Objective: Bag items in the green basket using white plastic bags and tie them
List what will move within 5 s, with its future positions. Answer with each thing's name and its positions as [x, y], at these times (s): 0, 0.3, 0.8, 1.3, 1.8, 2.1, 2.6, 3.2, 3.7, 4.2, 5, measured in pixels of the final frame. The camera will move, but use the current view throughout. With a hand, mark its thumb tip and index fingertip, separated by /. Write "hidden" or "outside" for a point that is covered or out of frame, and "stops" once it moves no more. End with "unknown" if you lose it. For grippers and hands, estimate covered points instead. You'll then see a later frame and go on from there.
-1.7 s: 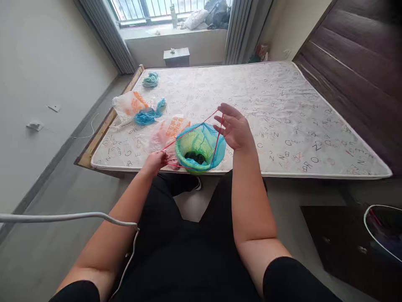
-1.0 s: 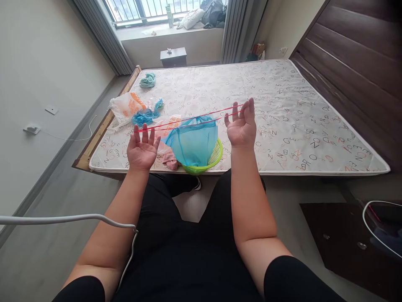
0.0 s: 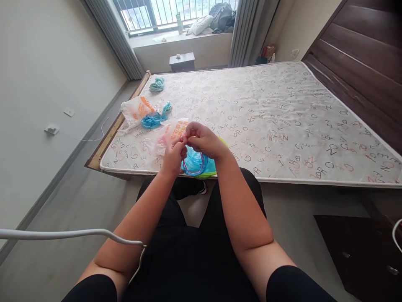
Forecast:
blue plastic bag with red drawstring: [197, 163] [195, 163] [193, 166] [196, 171] [196, 172] [196, 165] [195, 164] [190, 169] stops
left hand: [189, 140]/[185, 146] [182, 140]/[184, 151] [190, 150]/[188, 156] [195, 155]/[193, 164] [191, 154]/[192, 163] [186, 150]/[192, 154] [184, 151]/[187, 153] [176, 150]/[179, 153] [176, 150]/[178, 154] [174, 155]/[176, 158] [176, 157]/[180, 158]
right hand: [185, 140]/[189, 135] [186, 145]/[186, 141] [178, 144]/[181, 140] [175, 150]/[182, 146] [177, 151]/[174, 151] [186, 143]/[182, 142] [190, 151]/[191, 149] [183, 161]/[187, 157] [176, 154]/[176, 153] [170, 163]/[174, 165] [171, 164]/[167, 160]

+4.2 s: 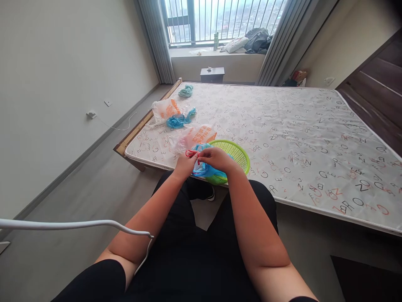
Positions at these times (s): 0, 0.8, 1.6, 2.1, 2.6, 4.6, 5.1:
blue plastic bag with red drawstring: [207, 169] [208, 170] [215, 157] [215, 159] [210, 153] [157, 142] [157, 142]
pink cloth: hidden hidden [193, 166] [193, 166] [193, 166] [193, 162] [193, 133]
left hand: [201, 153]/[201, 157] [203, 155]/[205, 157] [181, 156]/[179, 165] [178, 162]/[178, 166] [197, 180]/[197, 168] [189, 177]/[192, 178] [189, 179]/[191, 179]
right hand: [198, 159]/[200, 162] [198, 160]/[194, 156] [236, 136]/[238, 135] [224, 145]/[226, 139] [214, 138]/[213, 136] [192, 170]/[193, 167] [217, 120]/[217, 115]

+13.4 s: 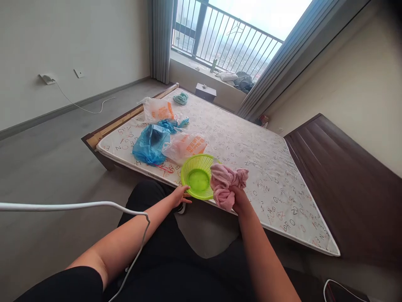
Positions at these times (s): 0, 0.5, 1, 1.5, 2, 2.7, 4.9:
green plastic basket: [199, 177] [207, 171] [210, 173] stops
pink cloth: [226, 184] [216, 186] [184, 177] [173, 167] [175, 166] [177, 161] hidden
right hand: [225, 187]/[223, 178] [216, 188]/[215, 178] [184, 176]/[184, 171] [166, 181]/[168, 171] [177, 189]/[177, 179] [174, 188]/[175, 176] [186, 215]/[185, 218]

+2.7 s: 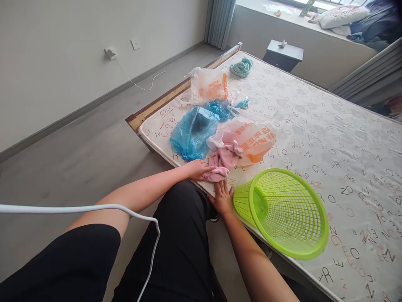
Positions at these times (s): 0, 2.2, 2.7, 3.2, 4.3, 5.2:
pink cloth: [221, 162] hidden [174, 103] [180, 120] [177, 133] [184, 124]
right hand: [211, 195]/[215, 180] [225, 256]/[222, 255] [220, 258]/[216, 255] [220, 267]/[215, 260] [218, 267]/[214, 259] [213, 266]/[210, 255]

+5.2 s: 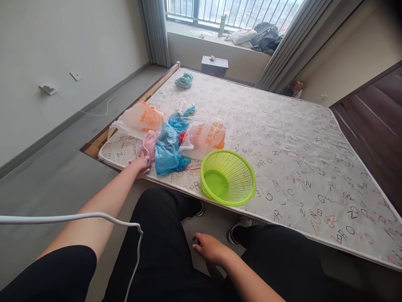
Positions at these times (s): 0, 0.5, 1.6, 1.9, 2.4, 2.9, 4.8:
green plastic basket: [227, 178] [227, 178] [227, 178] [227, 178] [227, 178] [225, 180] [220, 173]
pink cloth: [135, 140] [133, 131] [184, 170] [184, 170] [184, 170] hidden hidden
white plastic bag with orange print: [203, 138] [203, 138] [206, 135] [211, 131] [202, 164] [198, 258] hidden
right hand: [194, 246]/[192, 240] [192, 249]/[189, 242] [191, 254]/[190, 244] [189, 249]/[188, 239] [211, 213]/[203, 207] [212, 197]/[225, 167] [246, 185]/[244, 173]

